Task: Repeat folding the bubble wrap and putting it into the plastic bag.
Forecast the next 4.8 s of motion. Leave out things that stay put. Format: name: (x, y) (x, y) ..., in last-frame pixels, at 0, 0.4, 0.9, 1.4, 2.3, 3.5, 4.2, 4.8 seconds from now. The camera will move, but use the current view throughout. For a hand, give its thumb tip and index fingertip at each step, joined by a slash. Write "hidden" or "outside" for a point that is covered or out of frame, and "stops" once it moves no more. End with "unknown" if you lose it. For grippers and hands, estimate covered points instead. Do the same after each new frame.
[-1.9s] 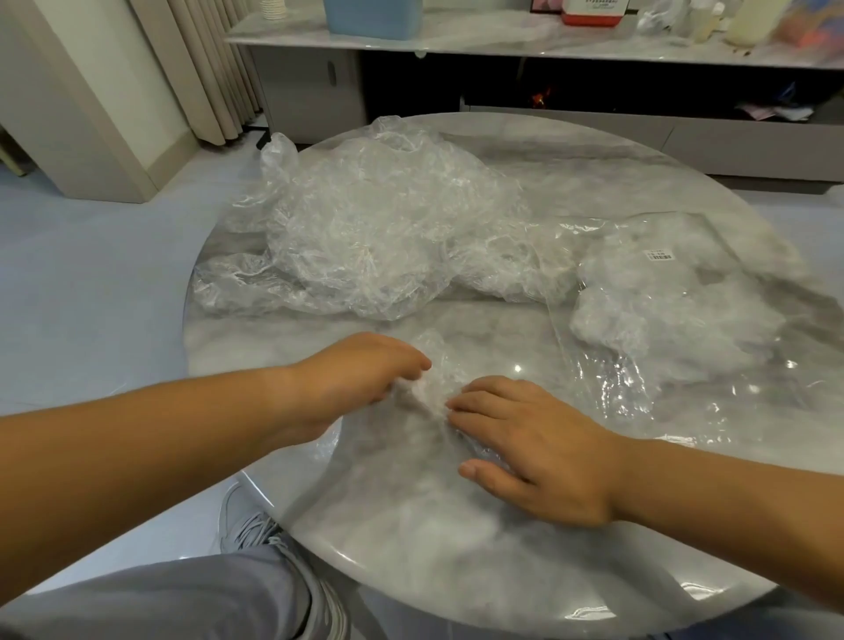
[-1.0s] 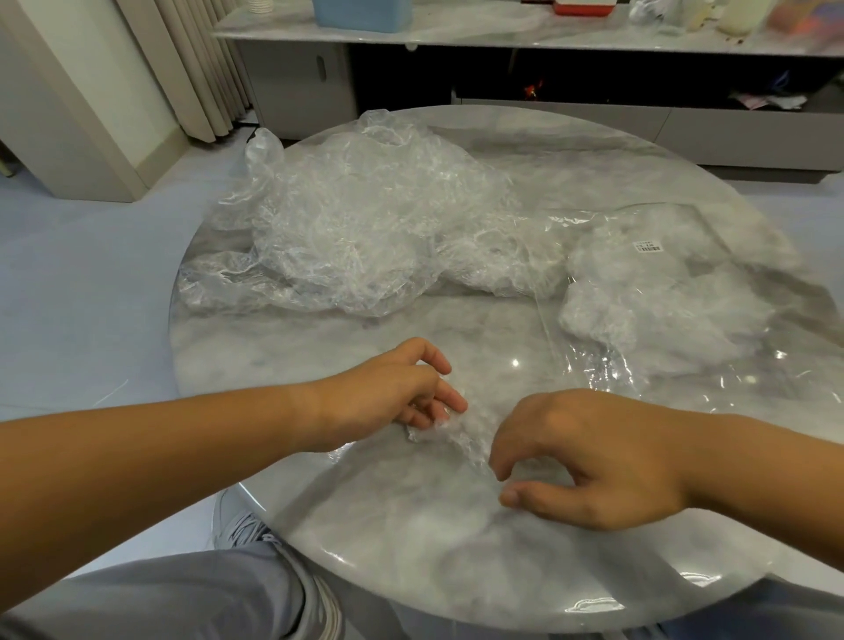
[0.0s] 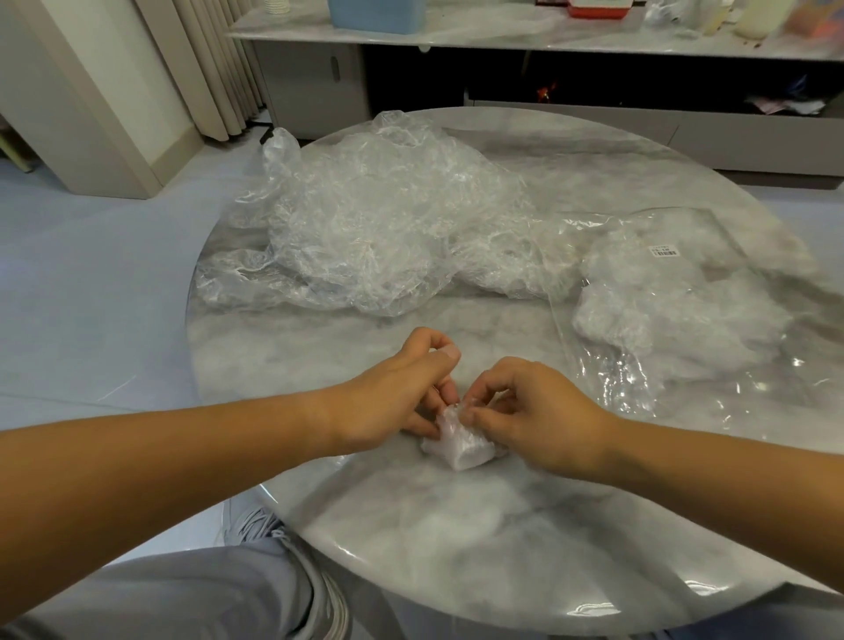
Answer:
clear crinkled plastic wrap piece: (460, 439) (465, 442) (515, 434) (739, 405) (688, 391) hidden hidden hidden
clear crinkled plastic wrap piece: hidden hidden hidden hidden hidden (408, 317) (393, 296) (491, 404)
clear plastic bag with barcode label: (677, 310) (677, 310) (677, 310) (697, 313) (692, 312) (682, 313) stops
left hand: (466, 354)/(462, 362) (459, 446)/(452, 404) (518, 438)/(503, 424) (684, 448)/(657, 442) (669, 493)/(660, 418) (407, 430)/(421, 413) (356, 324)/(383, 295) (441, 520)/(493, 491)
right hand: (459, 412)/(464, 417) (455, 428)/(463, 388) (529, 426)/(541, 399) (765, 384)/(740, 396) (765, 359)/(717, 387) (456, 420)/(451, 405) (378, 410)/(360, 357) (549, 503)/(528, 481)

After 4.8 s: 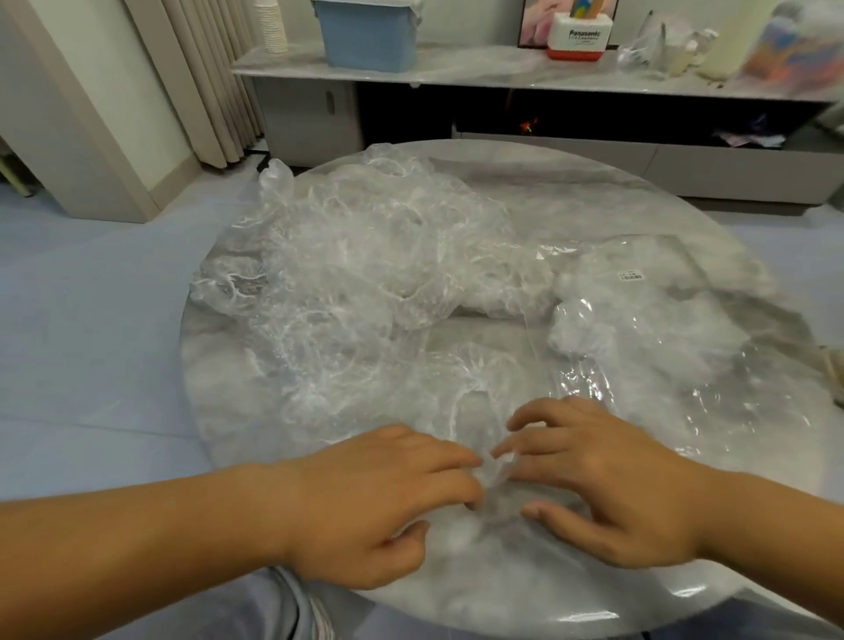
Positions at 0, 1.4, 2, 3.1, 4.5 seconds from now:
clear crinkled plastic wrap piece: (468, 416) (471, 457) (447, 464) (432, 483) (457, 472)
left hand: (421, 526)/(470, 498) (432, 518)/(456, 470) (423, 516)/(442, 481) (414, 456)/(424, 464) (421, 464)/(441, 455)
right hand: (521, 507)/(504, 489) (480, 404)/(471, 417) (488, 535)/(458, 480) (485, 571)/(454, 514) (491, 431)/(464, 448)

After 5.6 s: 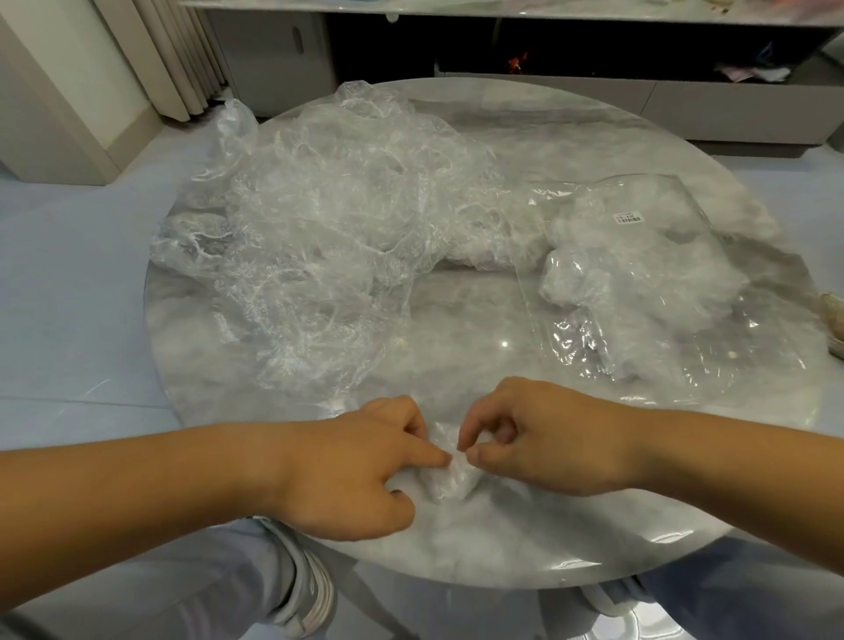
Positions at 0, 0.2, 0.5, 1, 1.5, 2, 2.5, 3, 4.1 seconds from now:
clear crinkled plastic wrap piece: (451, 468) (459, 492) (467, 465) (660, 394) (697, 387) (654, 358) (664, 373) hidden hidden
left hand: (410, 499)/(467, 458) (418, 509)/(481, 472) (424, 482)/(477, 483) (595, 417)/(660, 415) (653, 461)/(608, 399) (659, 460)/(625, 356) (631, 473)/(616, 378) (475, 422)/(478, 362) (618, 479)/(622, 379)
right hand: (463, 451)/(463, 462) (467, 468)/(469, 487) (488, 468)/(463, 460) (699, 373)/(647, 408) (770, 378)/(706, 424) (697, 310)/(613, 364) (695, 346)/(671, 367) (611, 355)/(615, 401) (622, 472)/(603, 437)

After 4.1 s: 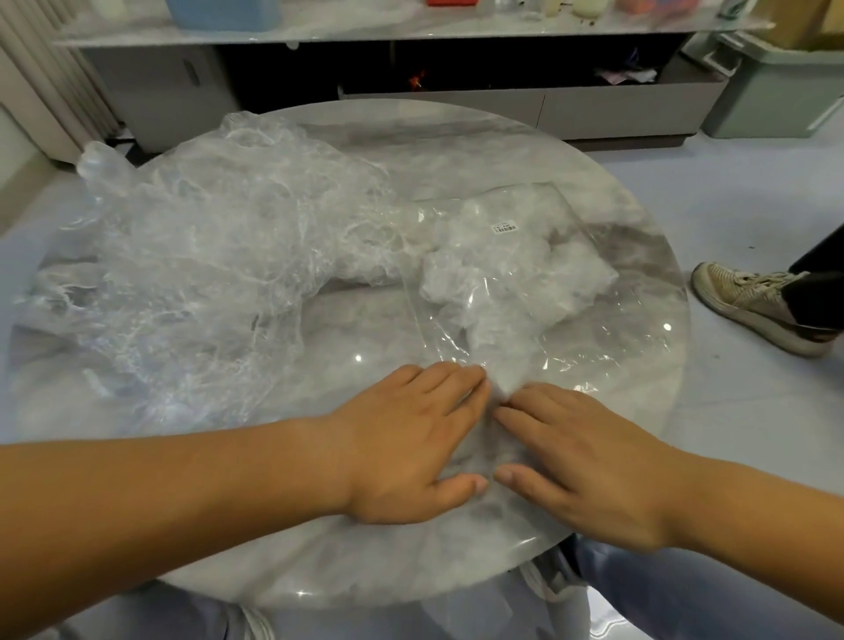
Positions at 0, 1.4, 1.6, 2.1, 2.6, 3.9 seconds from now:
clear crinkled plastic wrap piece: hidden (234, 400) (249, 443) (283, 437) (301, 402) (320, 411)
left hand: (492, 473)/(496, 374) (226, 515)/(256, 475) (203, 436)/(211, 374) (169, 347)/(194, 366) (236, 589)/(311, 487) (280, 426)/(283, 449)
right hand: (494, 466)/(492, 432) (303, 520)/(295, 473) (318, 504)/(332, 480) (354, 494)/(406, 488) (400, 277)/(358, 371) (365, 438)/(375, 455)

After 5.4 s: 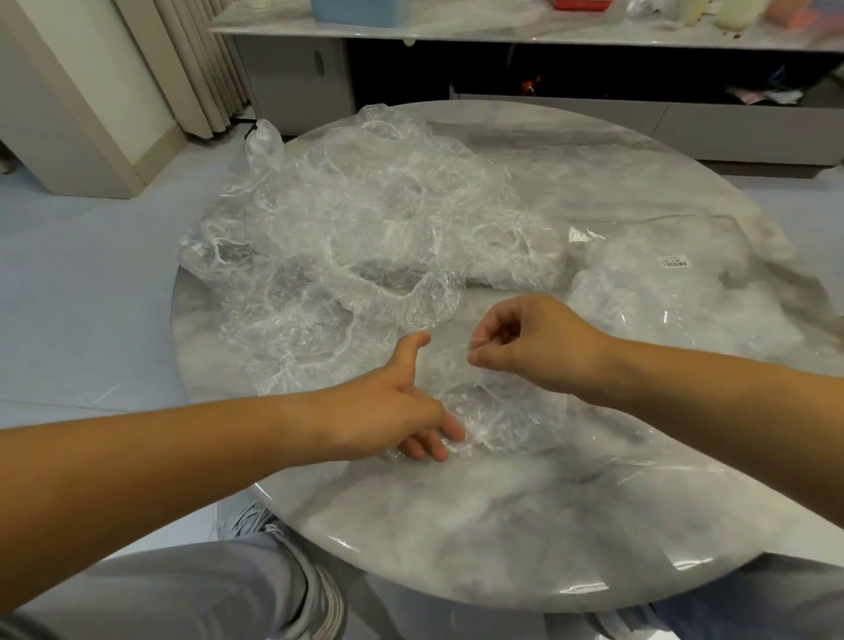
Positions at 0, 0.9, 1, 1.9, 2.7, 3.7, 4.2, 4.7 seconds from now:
clear crinkled plastic wrap piece: (494, 412) (435, 429) (432, 429) (456, 435) (469, 422) (478, 394) (675, 410) (735, 467)
clear plastic bag with barcode label: (683, 306) (683, 306) (683, 306) (683, 306) (683, 306) (683, 306) (690, 317) (718, 331)
left hand: (457, 420)/(441, 331) (398, 385)/(394, 393) (399, 381)/(401, 390) (437, 375)/(460, 388) (442, 379)/(457, 388) (434, 348)/(463, 378) (664, 362)/(678, 393) (742, 489)/(704, 418)
right hand: (465, 356)/(473, 352) (491, 500)/(463, 452) (487, 505)/(462, 464) (493, 510)/(460, 471) (467, 404)/(446, 384) (517, 349)/(506, 357) (777, 297)/(721, 354) (795, 392)/(730, 473)

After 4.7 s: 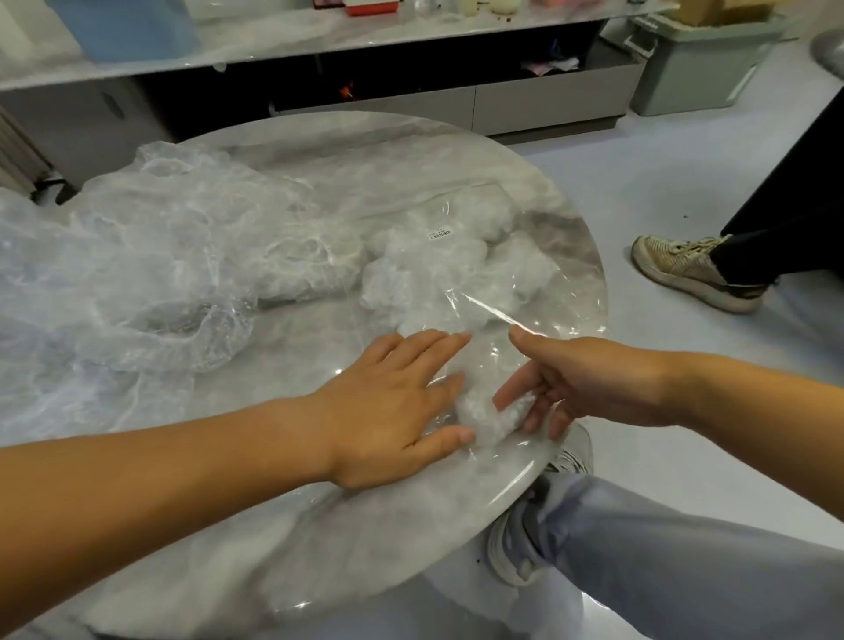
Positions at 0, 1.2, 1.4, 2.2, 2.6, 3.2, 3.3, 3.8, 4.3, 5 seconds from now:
clear crinkled plastic wrap piece: (492, 406) (500, 336) (499, 330) hidden hidden hidden hidden hidden hidden hidden
clear crinkled plastic wrap piece: hidden hidden hidden (172, 335) (139, 340) (136, 367) (148, 367) (184, 466) (186, 437) (197, 425)
clear plastic bag with barcode label: (468, 290) (427, 286) (431, 287) (415, 285) (401, 287) stops
left hand: (473, 428)/(471, 370) (464, 429)/(473, 350) (466, 429)/(476, 351) (323, 392)/(333, 362) (128, 413)/(154, 387) (110, 420)/(152, 399) (114, 420)/(149, 376) (169, 588)/(206, 515) (121, 471)/(180, 485) (178, 526)/(213, 492)
right hand: (510, 329)/(499, 412) (526, 291)/(497, 329) (534, 297)/(523, 324) (389, 310)/(391, 344) (176, 392)/(215, 393) (199, 432)/(231, 432) (202, 442)/(228, 432) (255, 496)/(285, 503) (259, 512)/(258, 477) (220, 440)/(281, 464)

